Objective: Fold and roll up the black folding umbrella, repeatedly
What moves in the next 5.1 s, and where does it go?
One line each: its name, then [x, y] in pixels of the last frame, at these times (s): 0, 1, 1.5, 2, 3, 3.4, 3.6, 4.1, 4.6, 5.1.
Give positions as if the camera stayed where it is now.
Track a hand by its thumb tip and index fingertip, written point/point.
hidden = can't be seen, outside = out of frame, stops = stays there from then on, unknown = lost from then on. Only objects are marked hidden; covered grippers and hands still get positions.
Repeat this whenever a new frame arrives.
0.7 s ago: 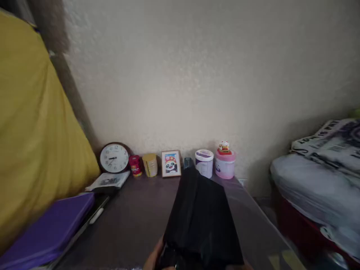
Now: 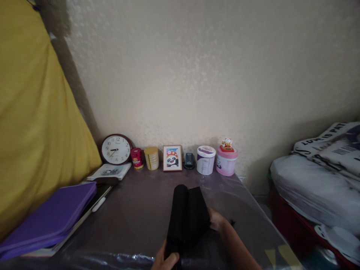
black folding umbrella: [184, 224] [186, 223] [186, 219] [187, 217] [189, 217] [187, 219] [188, 222] [187, 221] [185, 220] [186, 218]
right hand: [198, 208]/[194, 211] [198, 223]/[198, 215] [181, 227]/[175, 219] [176, 236]/[173, 234] [181, 236]/[176, 236] [199, 224]/[193, 220] [214, 215]/[214, 209] [205, 218]/[207, 212] [189, 222]/[188, 213] [181, 228]/[174, 225]

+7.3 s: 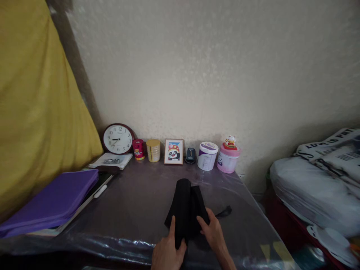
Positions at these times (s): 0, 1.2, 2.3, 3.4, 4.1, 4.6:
right hand: [199, 214]/[200, 208] [175, 222]/[170, 226] [180, 185]/[177, 182] [194, 212]/[193, 206] [176, 208]/[176, 199] [186, 205]/[183, 206]

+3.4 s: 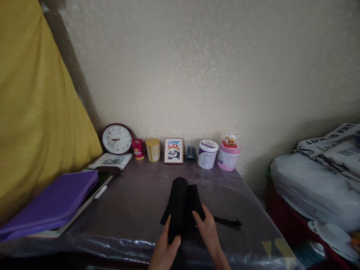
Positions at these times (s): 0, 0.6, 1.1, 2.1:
right hand: [194, 211]/[194, 205] [176, 207]/[176, 198] [186, 204]/[184, 205] [169, 215]/[167, 217]

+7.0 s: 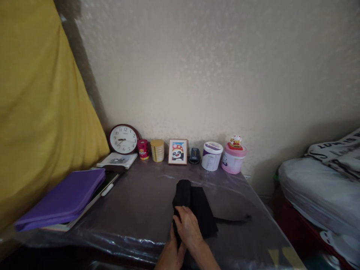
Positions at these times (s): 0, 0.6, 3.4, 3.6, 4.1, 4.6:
left hand: [185, 238]/[173, 222] [177, 206]/[184, 204] [182, 238]/[173, 220] [182, 239]/[172, 221] [181, 242]/[172, 224] [184, 244]/[174, 216]
right hand: [177, 216]/[174, 208] [174, 228]/[170, 221] [188, 216]/[186, 208] [183, 217]/[181, 208] [178, 223]/[172, 219] [178, 230]/[173, 235]

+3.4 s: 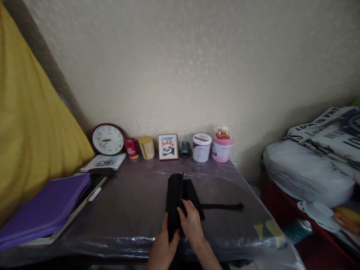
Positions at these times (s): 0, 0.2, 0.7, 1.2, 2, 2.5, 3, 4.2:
left hand: [176, 228]/[167, 213] [176, 229]/[166, 214] [175, 232]/[166, 217] [178, 234]/[167, 209] [176, 231]/[164, 211] [174, 229]/[164, 211] [173, 225]/[162, 211] [174, 233]/[157, 212]
right hand: [180, 207]/[179, 199] [176, 209]/[173, 200] [170, 215]/[165, 212] [170, 222]/[165, 227] [174, 178]/[170, 177] [197, 186]/[194, 186] [186, 201]/[187, 194] [165, 219]/[162, 220]

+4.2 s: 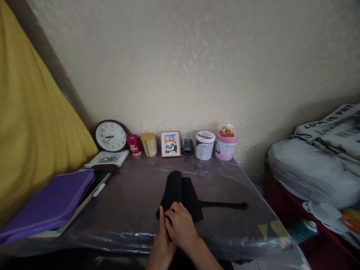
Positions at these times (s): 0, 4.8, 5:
black folding umbrella: [178, 202] [186, 197] [185, 200]
right hand: [168, 216]/[165, 217] [182, 179]/[188, 175] [184, 179]/[184, 178]

